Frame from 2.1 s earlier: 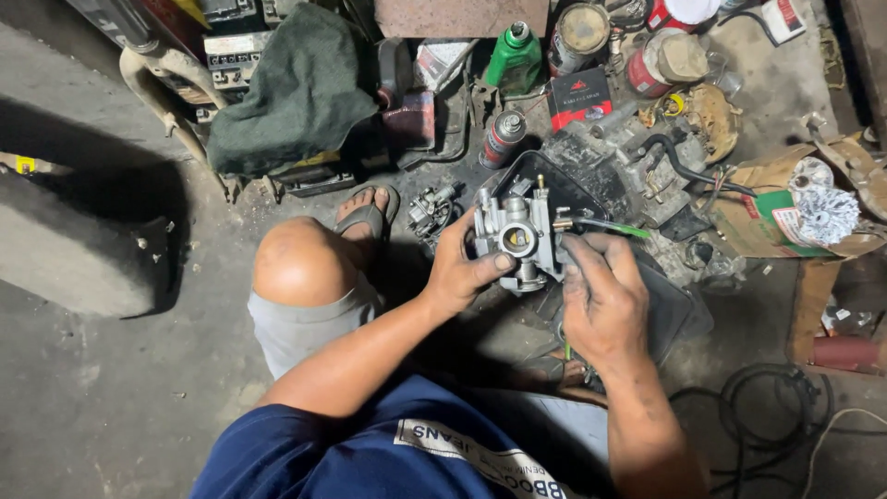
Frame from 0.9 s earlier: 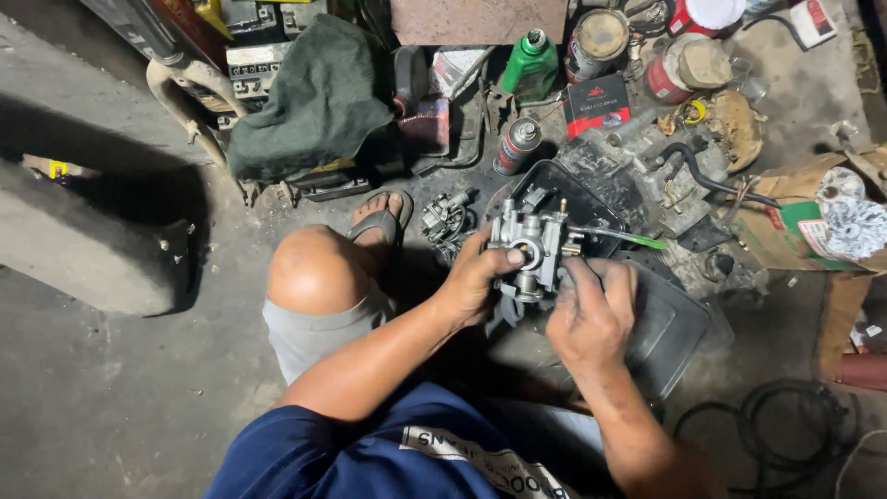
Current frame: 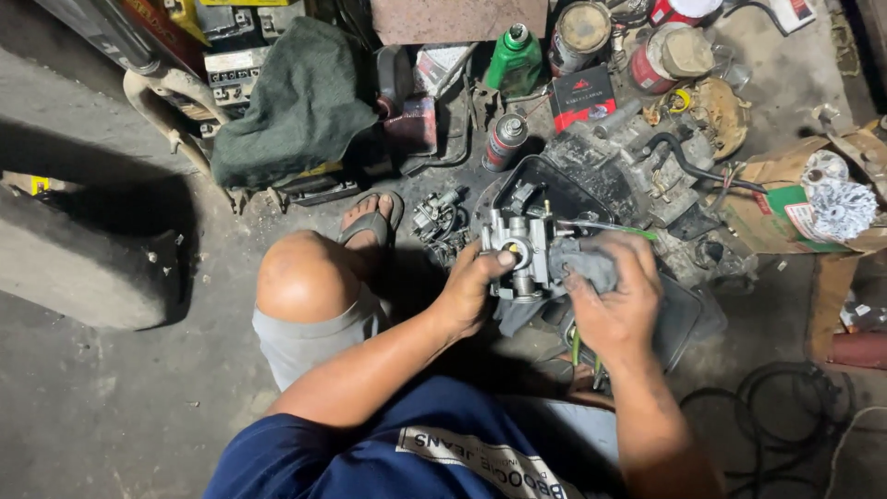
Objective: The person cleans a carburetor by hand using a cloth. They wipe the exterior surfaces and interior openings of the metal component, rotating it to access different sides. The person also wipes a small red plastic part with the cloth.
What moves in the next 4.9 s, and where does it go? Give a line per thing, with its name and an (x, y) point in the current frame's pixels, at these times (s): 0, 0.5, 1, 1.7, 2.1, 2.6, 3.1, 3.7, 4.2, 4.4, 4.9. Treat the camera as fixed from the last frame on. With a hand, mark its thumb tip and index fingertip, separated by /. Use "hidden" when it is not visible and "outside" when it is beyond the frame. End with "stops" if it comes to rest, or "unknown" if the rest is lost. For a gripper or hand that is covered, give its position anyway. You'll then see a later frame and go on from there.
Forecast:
silver metal carburetor: (520, 254) (525, 251) (513, 235) (517, 243) (534, 274) (529, 265) (526, 268) (536, 287) (523, 278) (524, 278) (531, 277)
grey wiping cloth: (582, 266) (573, 259) (580, 260) (563, 267) (619, 274) (557, 311) (579, 293) (616, 304) (581, 294) (584, 283) (627, 267)
left hand: (514, 257)/(519, 246) (532, 261)/(525, 243) (483, 222)/(500, 236) (504, 226)/(511, 240) (500, 263)/(525, 264) (507, 260)/(529, 256) (527, 273)/(522, 235) (531, 300)/(534, 287) (531, 289)/(514, 262) (532, 288)/(513, 262) (527, 325)/(530, 238)
right hand: (567, 266)/(585, 241) (573, 255)/(564, 231) (599, 238)/(622, 229) (564, 259)/(562, 242) (639, 250)/(663, 225) (587, 286)/(567, 265) (573, 300)/(560, 276) (617, 309)/(611, 293) (553, 280)/(560, 273) (560, 263)/(571, 259) (631, 255)/(638, 241)

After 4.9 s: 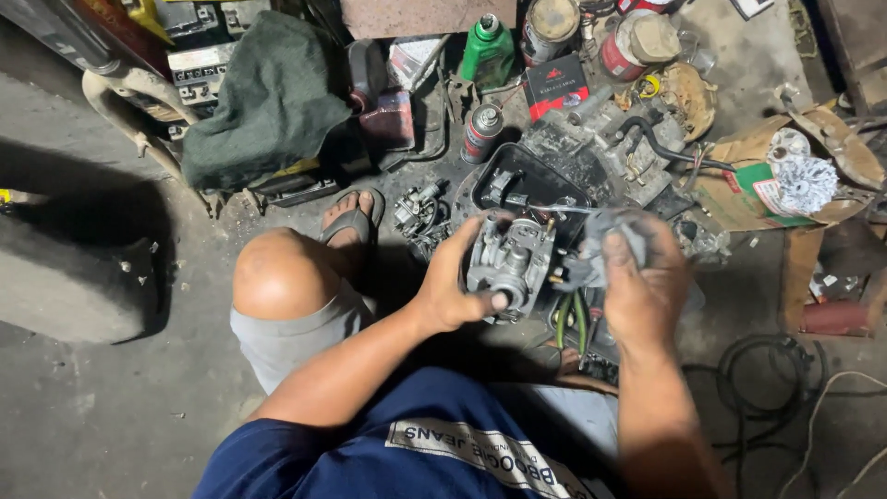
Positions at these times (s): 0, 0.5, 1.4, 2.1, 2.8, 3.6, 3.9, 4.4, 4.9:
silver metal carburetor: (511, 263) (512, 262) (510, 265) (506, 258) (501, 238) (504, 244) (505, 244) (504, 247) (511, 250)
grey wiping cloth: (604, 249) (583, 265) (554, 294) (542, 302) (533, 301) (532, 293) (531, 301) (551, 296) (525, 317)
left hand: (509, 310)/(509, 225) (515, 313)/(498, 217) (458, 247)/(479, 267) (453, 236)/(502, 240) (450, 225)/(503, 226) (469, 220)/(498, 233) (463, 224)/(488, 246) (466, 205)/(498, 241) (469, 217)/(498, 246)
right hand: (608, 237)/(614, 223) (552, 260)/(563, 252) (573, 238)/(576, 230) (557, 249)/(560, 239) (562, 252)/(561, 241) (551, 254)/(555, 232) (549, 258)/(554, 244) (584, 243)/(604, 224) (561, 251)/(567, 242)

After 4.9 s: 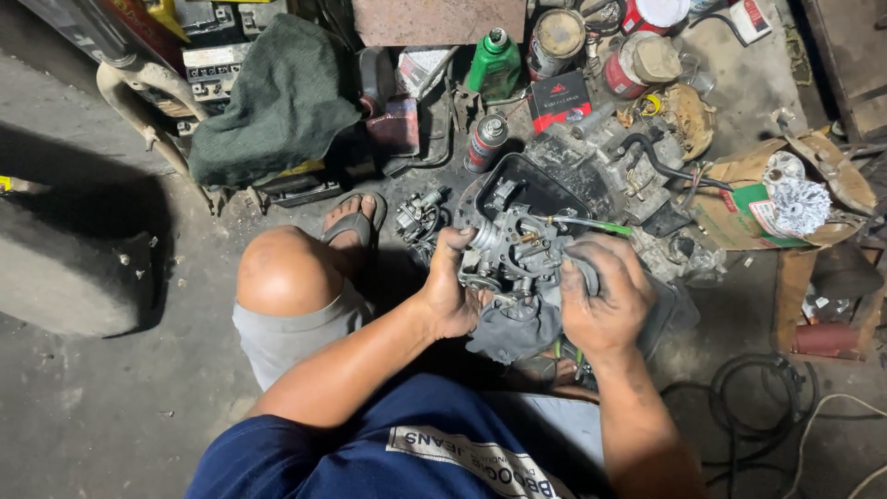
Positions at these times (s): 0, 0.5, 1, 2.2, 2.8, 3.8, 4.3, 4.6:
silver metal carburetor: (514, 255) (509, 253) (506, 247) (501, 232) (495, 235) (636, 227) (539, 281) (529, 289)
grey wiping cloth: (527, 322) (527, 313) (522, 308) (512, 278) (530, 278) (591, 303) (584, 328) (570, 322)
left hand: (474, 221)/(501, 251) (469, 228)/(497, 250) (466, 226)/(498, 237) (462, 230)/(499, 244) (470, 230)/(493, 243) (534, 327)/(517, 306) (509, 350)/(518, 208) (517, 340)/(517, 245)
right hand: (564, 257)/(570, 249) (557, 263)/(553, 249) (557, 257)/(561, 243) (499, 274)/(502, 263) (504, 275)/(539, 247) (702, 258)/(689, 252) (605, 290)/(584, 254) (583, 281)/(574, 241)

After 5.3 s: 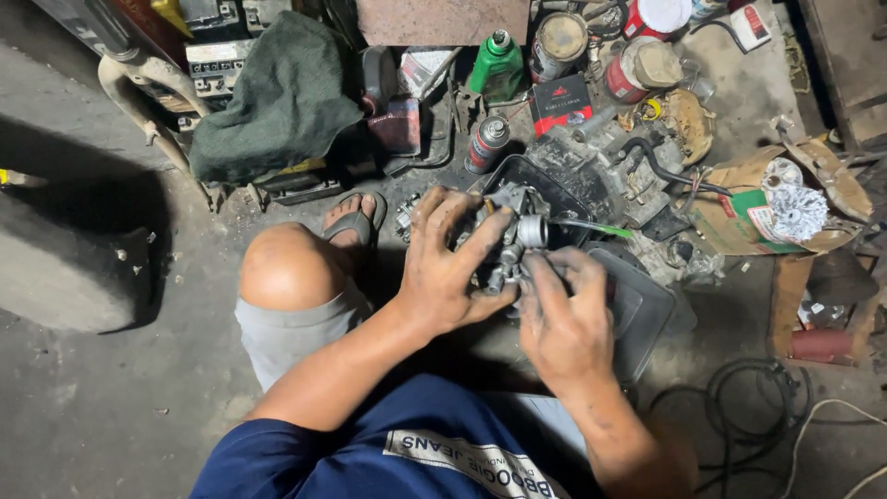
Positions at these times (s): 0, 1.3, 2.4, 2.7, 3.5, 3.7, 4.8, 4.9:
silver metal carburetor: (507, 238) (515, 234) (528, 240) (528, 243) (521, 249) (526, 242) (521, 230) (526, 233)
grey wiping cloth: (541, 277) (523, 299) (534, 300) (577, 286) (562, 270) (582, 263) (574, 266) (571, 263)
left hand: (517, 274)/(511, 214) (524, 268)/(525, 203) (529, 280)/(528, 212) (537, 280)/(523, 207) (527, 286)/(531, 217) (529, 282)/(519, 211) (509, 231)/(505, 205) (511, 231)/(511, 211)
right hand: (528, 280)/(528, 256) (544, 262)/(538, 254) (549, 273)/(537, 275) (632, 270)/(616, 261) (550, 274)/(564, 245) (591, 253)/(621, 229) (612, 250)/(608, 230) (599, 252)/(596, 232)

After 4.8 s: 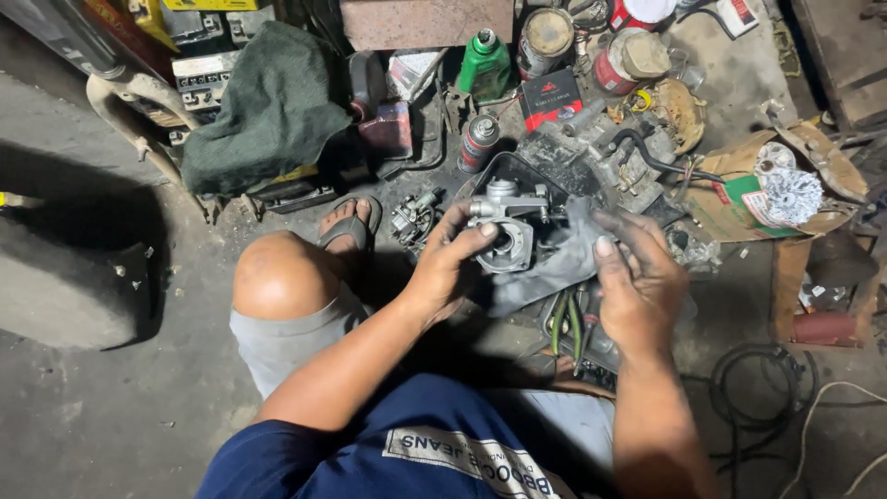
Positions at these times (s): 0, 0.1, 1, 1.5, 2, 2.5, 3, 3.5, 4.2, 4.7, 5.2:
silver metal carburetor: (507, 227) (513, 230) (523, 228) (554, 257) (520, 228) (510, 224) (512, 229) (503, 228) (508, 228) (507, 230) (501, 225)
grey wiping cloth: (561, 261) (559, 258) (580, 249) (608, 234) (575, 264) (550, 259) (575, 260) (547, 259) (538, 276) (545, 275) (524, 266)
left hand: (495, 229)/(491, 203) (497, 229)/(498, 209) (519, 276)/(488, 202) (515, 271)/(523, 216) (505, 246)/(500, 216) (516, 258)/(492, 215) (523, 267)/(491, 214) (520, 262)/(484, 212) (519, 260)/(486, 216) (519, 269)/(480, 213) (511, 259)/(473, 214)
right hand: (599, 242)/(593, 223) (586, 245)/(582, 225) (562, 243)/(582, 232) (592, 242)/(608, 226) (608, 251)/(602, 246) (542, 253)/(563, 242) (561, 243)/(577, 241) (539, 252)/(540, 236) (558, 257)/(554, 245) (558, 254)/(555, 251) (534, 266)/(515, 245)

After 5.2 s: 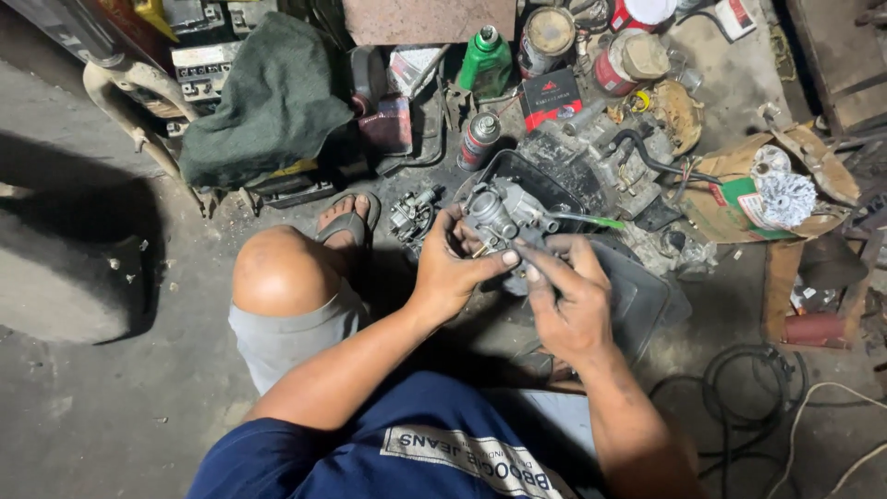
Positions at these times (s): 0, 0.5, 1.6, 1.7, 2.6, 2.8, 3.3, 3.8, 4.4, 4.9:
silver metal carburetor: (504, 225) (515, 229) (515, 245) (514, 242) (516, 238) (511, 233) (523, 235) (523, 235) (547, 241) (510, 246)
grey wiping cloth: (528, 266) (565, 279) (568, 262) (569, 262) (575, 248) (573, 238) (595, 247) (589, 250) (607, 252) (621, 265)
left hand: (514, 259)/(476, 213) (523, 273)/(479, 213) (508, 292)/(485, 209) (511, 291)/(486, 207) (529, 283)/(488, 207) (530, 279)/(483, 204) (530, 280)/(492, 202) (534, 282)/(496, 203) (540, 264)/(530, 217) (479, 239)/(490, 233)
right hand: (537, 267)/(519, 245) (586, 272)/(573, 268) (558, 254)/(559, 243) (560, 253)/(561, 243) (564, 239)/(574, 228) (581, 233)/(580, 225) (586, 235)/(589, 227) (574, 257)/(582, 235) (594, 248)/(595, 243) (636, 244)/(635, 242)

